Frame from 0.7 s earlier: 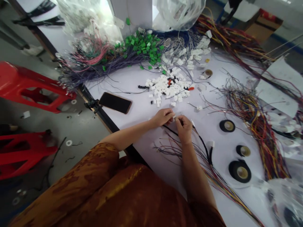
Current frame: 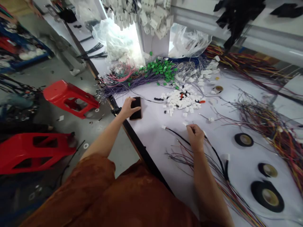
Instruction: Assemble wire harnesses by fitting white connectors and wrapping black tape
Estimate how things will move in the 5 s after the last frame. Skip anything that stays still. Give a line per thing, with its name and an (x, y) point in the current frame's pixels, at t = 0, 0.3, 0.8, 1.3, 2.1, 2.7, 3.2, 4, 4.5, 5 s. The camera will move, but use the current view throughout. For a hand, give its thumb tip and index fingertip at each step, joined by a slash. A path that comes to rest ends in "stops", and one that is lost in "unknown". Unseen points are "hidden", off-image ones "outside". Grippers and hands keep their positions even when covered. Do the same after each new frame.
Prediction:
multicolored wire harness with black taped branches: (219, 174) (219, 173) (219, 174) (218, 174) (222, 169) (226, 174) stops
left hand: (141, 110)/(137, 103) (142, 106)/(135, 99) (141, 107)/(136, 98) (182, 120)/(183, 118) (191, 122)/(187, 125) (190, 124)/(183, 126) unknown

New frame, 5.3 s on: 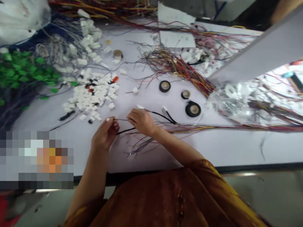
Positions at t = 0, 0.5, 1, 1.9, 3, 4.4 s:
multicolored wire harness with black taped branches: (170, 125) (169, 131) (157, 139) (167, 139) (171, 136) (175, 138)
large black tape roll: (193, 109) (173, 111) (128, 120) (123, 138) (123, 123) (138, 129)
left hand: (115, 118)/(114, 118) (110, 121)/(112, 122) (106, 122)/(112, 121) (105, 121)/(110, 120) (115, 124)/(117, 125) (141, 137)/(141, 136)
right hand: (129, 117)/(130, 120) (175, 110)/(177, 103) (125, 116)/(121, 113) (124, 141)/(121, 129) (134, 137)/(139, 127) (148, 133)/(151, 125)

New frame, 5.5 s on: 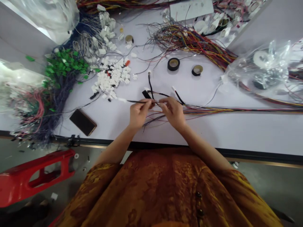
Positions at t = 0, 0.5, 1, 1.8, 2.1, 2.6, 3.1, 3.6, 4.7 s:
multicolored wire harness with black taped branches: (180, 108) (178, 111) (179, 111) (176, 113) (176, 111) (178, 114) (176, 115) (181, 114) (185, 115)
large black tape roll: (147, 96) (161, 106) (148, 105) (161, 98) (162, 97) (160, 106) (152, 105) (153, 114) (178, 110)
left hand: (151, 102)/(154, 104) (144, 97)/(146, 101) (156, 112)/(158, 111) (147, 101)/(146, 102) (148, 106)/(144, 103) (142, 107)/(142, 109) (145, 115)/(145, 114) (142, 103)/(141, 106) (155, 108)/(154, 108)
right hand: (157, 107)/(157, 103) (162, 108)/(164, 97) (149, 99)/(152, 100) (160, 97)/(162, 95) (160, 98)/(165, 89) (157, 109)/(164, 94) (156, 105)/(158, 102) (159, 128)/(155, 121) (177, 116)/(183, 100)

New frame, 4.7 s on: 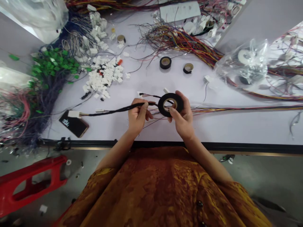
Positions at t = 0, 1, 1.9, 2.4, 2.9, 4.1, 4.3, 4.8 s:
multicolored wire harness with black taped branches: (177, 109) (182, 107) (181, 104) (180, 107) (181, 107) (187, 104) (186, 107) (180, 107)
large black tape roll: (170, 105) (161, 99) (167, 108) (175, 96) (176, 114) (176, 103) (175, 100) (180, 97)
left hand: (148, 102)/(147, 104) (162, 109)/(160, 107) (160, 97)/(156, 99) (166, 108)/(164, 109) (173, 111)/(175, 109) (178, 95)/(174, 98) (181, 111)/(182, 110) (173, 107)/(172, 109)
right hand: (170, 110)/(175, 94) (162, 99)/(167, 91) (173, 118)/(171, 110) (175, 98)/(175, 89) (174, 98)/(174, 99) (180, 119)/(177, 111) (185, 101)/(179, 103) (184, 97)/(181, 85)

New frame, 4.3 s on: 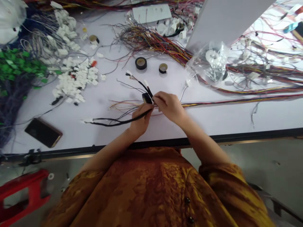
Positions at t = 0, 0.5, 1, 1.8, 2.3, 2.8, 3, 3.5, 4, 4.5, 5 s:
multicolored wire harness with black taped branches: (159, 105) (155, 106) (157, 105) (153, 103) (154, 103) (154, 103) (151, 102) (144, 103) (143, 103) (136, 103) (140, 103)
large black tape roll: (147, 99) (156, 96) (147, 100) (162, 97) (159, 103) (167, 86) (168, 90) (166, 92) (133, 87) (123, 94) (122, 97)
left hand: (154, 110)/(155, 109) (147, 106)/(147, 108) (153, 107)/(154, 107) (147, 102)/(147, 103) (153, 101)/(150, 101) (149, 97)/(147, 99) (138, 96)/(140, 98) (108, 100)/(109, 100) (111, 101)/(112, 101) (107, 95)/(108, 99) (112, 104)/(114, 104)
right hand: (156, 100)/(153, 102) (158, 96)/(155, 84) (157, 105)/(153, 107) (163, 96)/(159, 82) (156, 103)/(156, 104) (157, 88)/(161, 86) (155, 94)/(158, 87) (165, 90)/(168, 86) (126, 75)/(130, 78) (116, 90)/(116, 88) (118, 91)/(123, 88)

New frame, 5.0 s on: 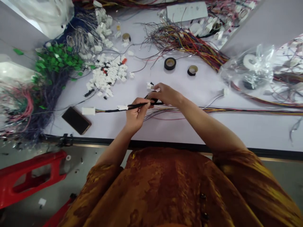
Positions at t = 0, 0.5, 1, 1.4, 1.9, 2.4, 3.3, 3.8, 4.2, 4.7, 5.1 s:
multicolored wire harness with black taped branches: (175, 106) (177, 105) (182, 108) (183, 106) (181, 107) (179, 103) (183, 99) (183, 107) (182, 110) (182, 106) (184, 103)
large black tape roll: (152, 97) (154, 98) (168, 97) (163, 95) (170, 103) (195, 89) (203, 83) stops
left hand: (150, 103)/(149, 103) (144, 96)/(143, 99) (160, 104)/(156, 101) (161, 100)/(160, 99) (163, 98)/(161, 96) (153, 98)/(150, 99) (152, 95)/(151, 103) (153, 121)/(158, 113) (152, 121)/(154, 113) (144, 118)/(141, 109) (142, 121)/(142, 114)
right hand: (151, 91)/(155, 88) (158, 112)/(156, 102) (166, 102)/(176, 85) (164, 103)/(155, 92) (166, 98)/(166, 99) (182, 88)/(189, 83) (179, 86)/(179, 82) (200, 110)/(198, 108) (160, 99)/(157, 99) (190, 111)/(188, 111) (200, 115)/(198, 109)

